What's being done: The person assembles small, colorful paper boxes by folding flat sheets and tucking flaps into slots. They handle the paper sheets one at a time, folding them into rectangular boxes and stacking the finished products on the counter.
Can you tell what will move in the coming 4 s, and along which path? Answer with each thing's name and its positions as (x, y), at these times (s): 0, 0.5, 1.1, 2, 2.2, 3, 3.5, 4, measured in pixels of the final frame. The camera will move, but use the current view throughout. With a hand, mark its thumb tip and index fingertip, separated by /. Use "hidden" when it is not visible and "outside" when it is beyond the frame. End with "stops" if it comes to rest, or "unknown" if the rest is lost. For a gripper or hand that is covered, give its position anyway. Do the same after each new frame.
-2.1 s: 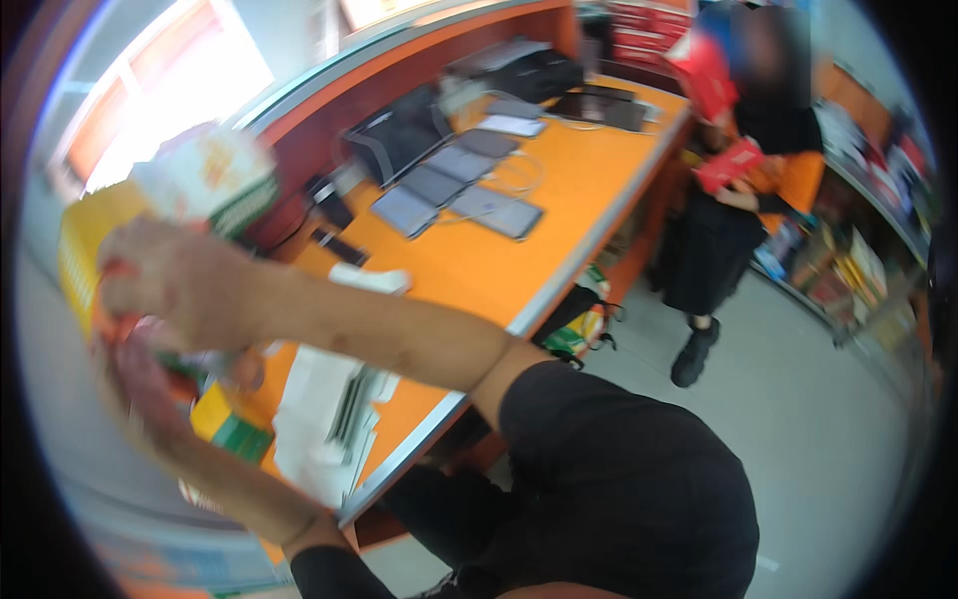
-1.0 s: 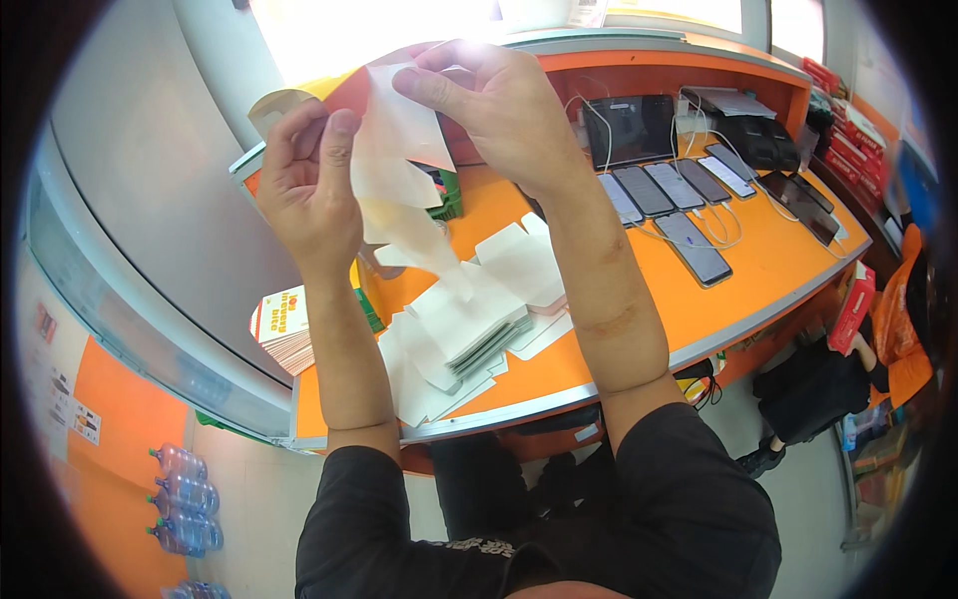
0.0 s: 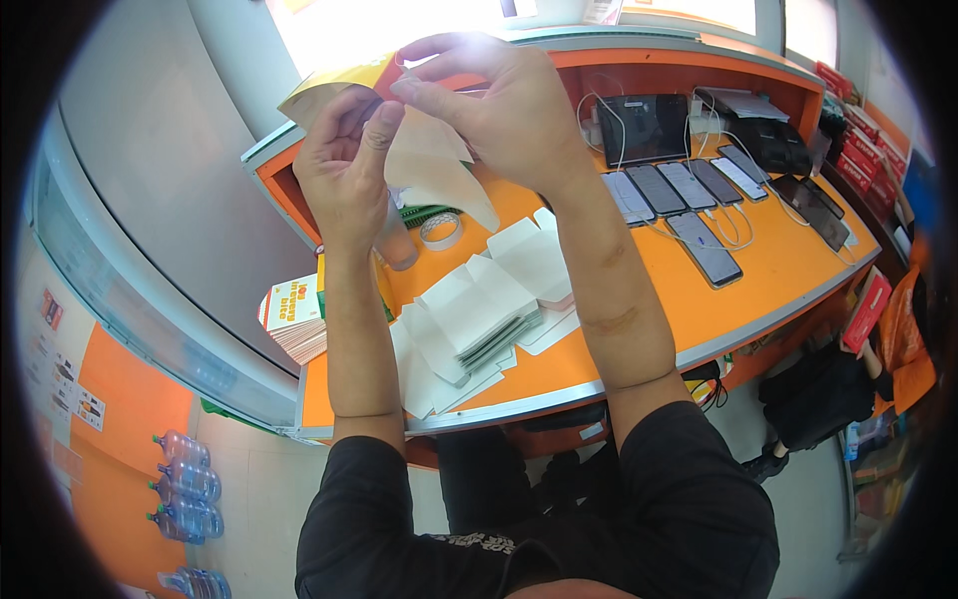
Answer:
orange, yellow and green paper box: (404, 142) (381, 144) (374, 159) (316, 115) (313, 114) (367, 89) (376, 91) (377, 160)
left hand: (394, 109)/(380, 96) (365, 111)/(348, 98) (357, 115)/(339, 95) (270, 117)/(275, 104) (275, 121)/(266, 108) (431, 136)/(406, 103) (408, 125)/(401, 97) (389, 115)/(385, 90)
right hand: (406, 96)/(413, 81) (389, 98)/(379, 84) (381, 109)/(370, 96) (359, 187)/(376, 144) (355, 181)/(376, 144) (398, 82)/(407, 80) (415, 70)/(424, 68) (400, 103)/(404, 90)

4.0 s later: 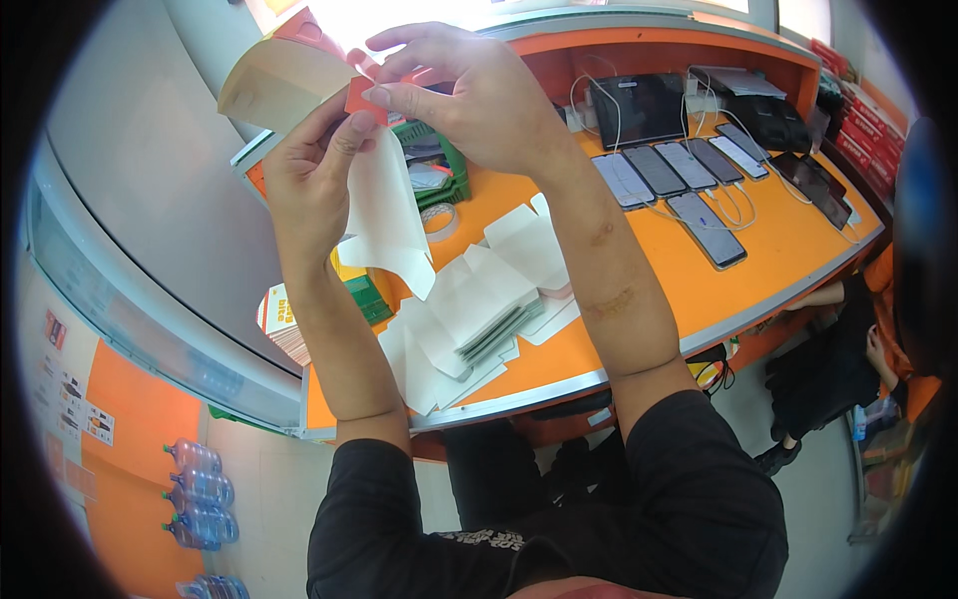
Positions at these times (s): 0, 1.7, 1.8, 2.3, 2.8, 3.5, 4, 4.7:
orange, yellow and green paper box: (359, 157) (369, 68) (370, 66) (293, 119) (328, 162) (349, 143) (341, 141) (328, 110)
right hand: (377, 97)/(382, 83) (350, 105)/(377, 75) (354, 110)/(384, 80) (315, 161)/(326, 99) (348, 111)/(351, 95) (359, 93)/(372, 78) (366, 105)/(376, 90) (368, 99)/(368, 91)

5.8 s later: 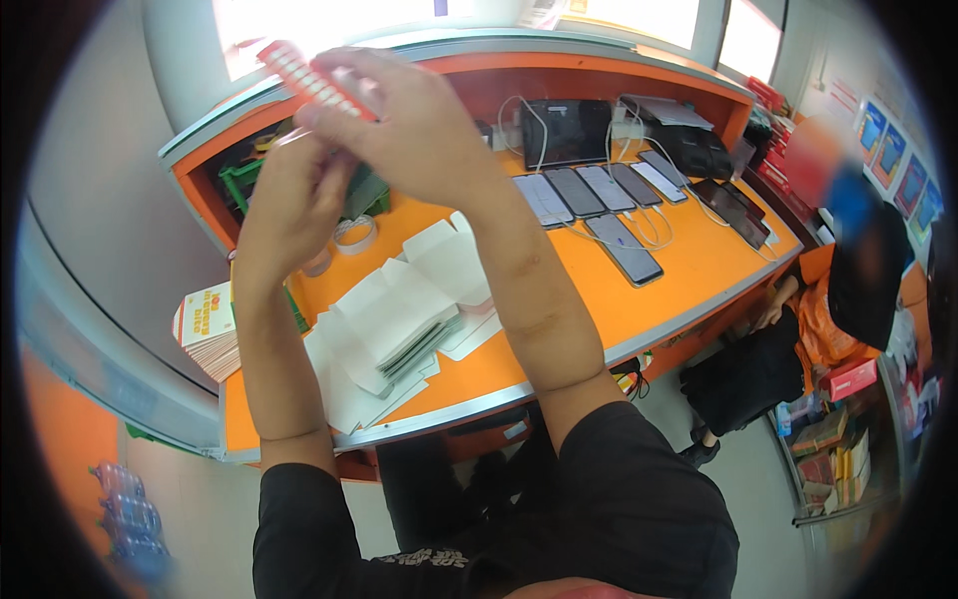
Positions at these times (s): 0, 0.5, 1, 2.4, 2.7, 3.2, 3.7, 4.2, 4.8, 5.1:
orange, yellow and green paper box: (326, 102) (386, 125) (381, 156) (323, 161) (348, 174) (359, 176) (355, 173) (331, 174) (312, 192) (316, 193)
left hand: (342, 150)/(351, 139) (375, 158)/(383, 141) (246, 110)/(306, 83) (249, 101)/(268, 90) (309, 94)/(298, 83) (327, 96)/(315, 89) (308, 93)/(300, 92) (296, 92)/(293, 82) (255, 100)/(264, 89) (270, 98)/(276, 73)
right hand: (303, 138)/(324, 65) (366, 94)/(387, 87) (397, 54)/(402, 53) (294, 124)/(304, 80) (341, 68)/(338, 73) (344, 71)/(341, 60) (333, 79)/(325, 70) (330, 78)/(331, 72) (301, 103)/(305, 91) (297, 100)/(307, 86)

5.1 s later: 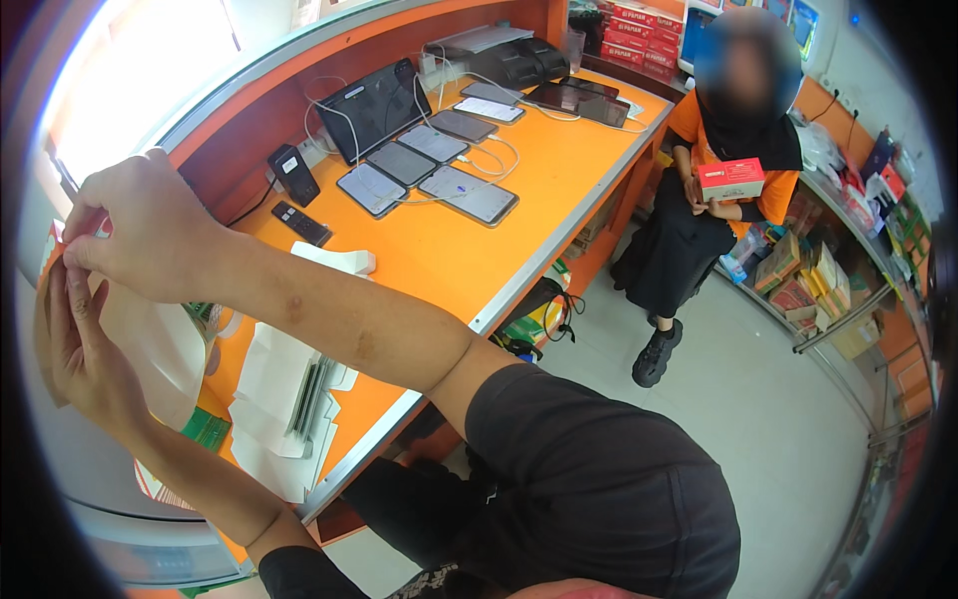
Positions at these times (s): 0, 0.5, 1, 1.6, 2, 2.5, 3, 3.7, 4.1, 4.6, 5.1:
orange, yellow and green paper box: (138, 329) (155, 280) (204, 291) (138, 325) (121, 316) (109, 298) (110, 276) stops
left hand: (71, 277)/(69, 247) (171, 419)/(171, 351) (163, 384)/(150, 361) (51, 308)/(56, 302) (45, 306)/(45, 300) (71, 286)/(78, 281) (91, 272)/(92, 278) (89, 278)/(93, 277) (83, 284)/(90, 279) (84, 288)/(90, 284) (81, 280)/(87, 277)
right hand: (79, 274)/(82, 254) (113, 190)/(110, 191) (115, 280)/(113, 278) (97, 306)/(97, 278) (108, 311)/(103, 278) (109, 282)/(106, 268) (110, 277)/(111, 251) (109, 257)/(107, 243) (105, 270)/(101, 260) (105, 278)/(102, 264) (107, 266)/(106, 257)

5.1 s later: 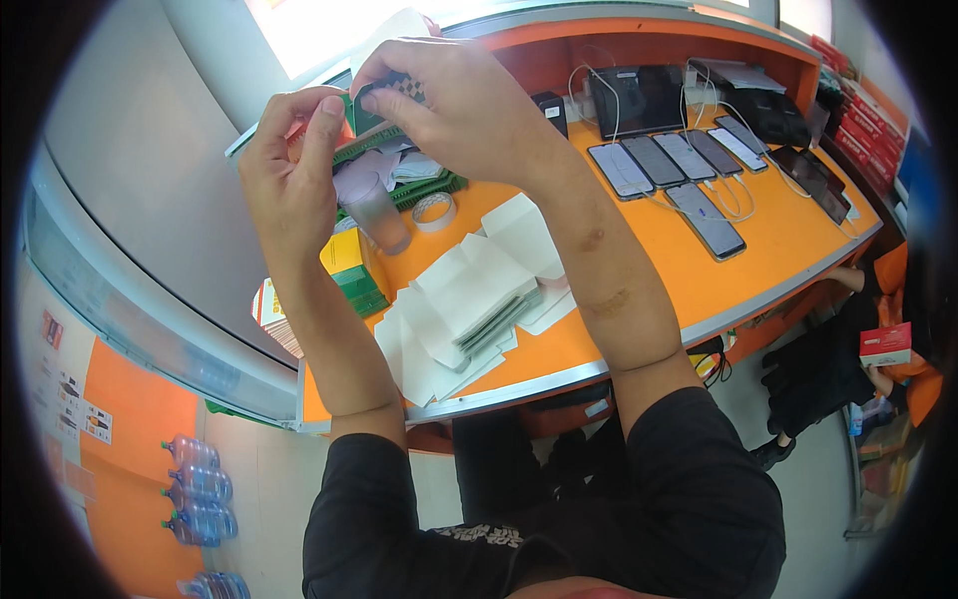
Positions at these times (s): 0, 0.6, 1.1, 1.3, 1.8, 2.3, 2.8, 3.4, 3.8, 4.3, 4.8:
orange, yellow and green paper box: (367, 108) (391, 175) (413, 165) (409, 180) (393, 131) (394, 176) (422, 199) (416, 199) (389, 200) (282, 186) (407, 196)
left hand: (335, 99)/(339, 102) (340, 143)/(349, 148) (370, 134)/(378, 139) (363, 134)/(370, 142) (344, 77)/(353, 72) (317, 83)/(340, 84) (322, 76)/(352, 83) (290, 80)/(337, 84) (262, 98)/(305, 97) (135, 204)/(172, 177) (297, 82)/(342, 90)
right hand: (382, 100)/(376, 94) (372, 168)/(373, 129) (392, 155)/(394, 123) (379, 166)/(384, 143) (363, 81)/(352, 85) (410, 21)/(418, 33) (384, 43)/(423, 75) (379, 41)/(425, 92) (391, 37)/(423, 83) (437, 34)/(400, 46) (382, 34)/(389, 72)

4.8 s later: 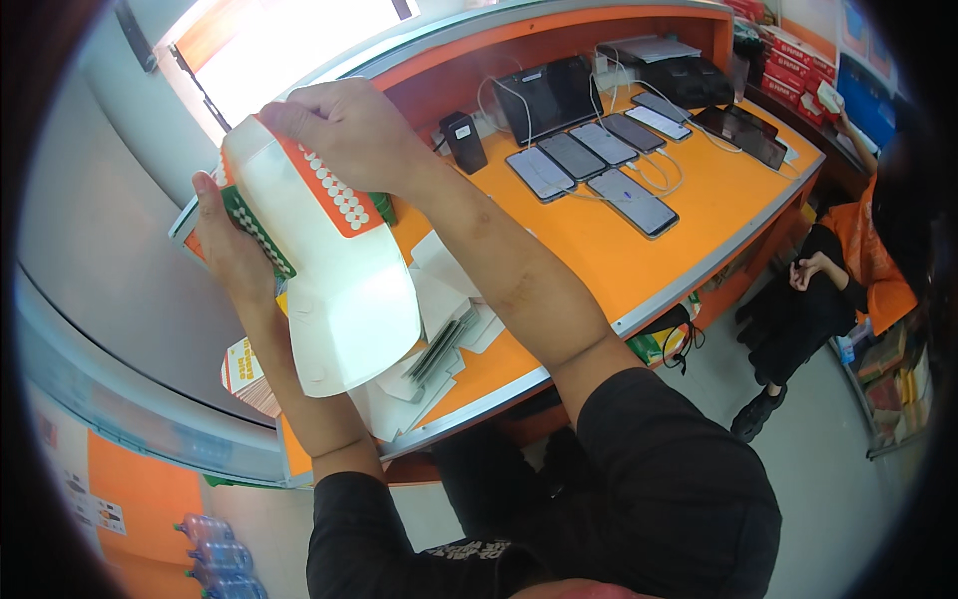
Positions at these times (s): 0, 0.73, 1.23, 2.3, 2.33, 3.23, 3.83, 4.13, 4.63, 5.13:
orange, yellow and green paper box: (322, 255) (191, 312) (238, 344) (269, 366) (258, 353) (279, 358) (272, 347) (282, 338) stops
flat white and green box sheet: (437, 299) (437, 299) (437, 299) (437, 299) (437, 299) (437, 299) (437, 299) (422, 308) (422, 310) (408, 281)
left hand: (208, 170)/(249, 167) (104, 304)/(120, 242) (180, 303)/(204, 296) (245, 344)/(230, 329) (248, 337)/(238, 324) (282, 336)/(281, 326) (267, 328)/(270, 316) (270, 317)/(277, 309) (269, 306)/(253, 293) (410, 328)/(359, 286)
right hand: (264, 115)/(285, 143) (280, 242)/(267, 244) (300, 328)/(250, 272) (265, 350)/(272, 302) (264, 349)/(270, 301) (271, 353)/(274, 300) (320, 314)/(325, 285) (448, 321)/(440, 307) (421, 311)/(419, 309) (393, 281)/(388, 273)

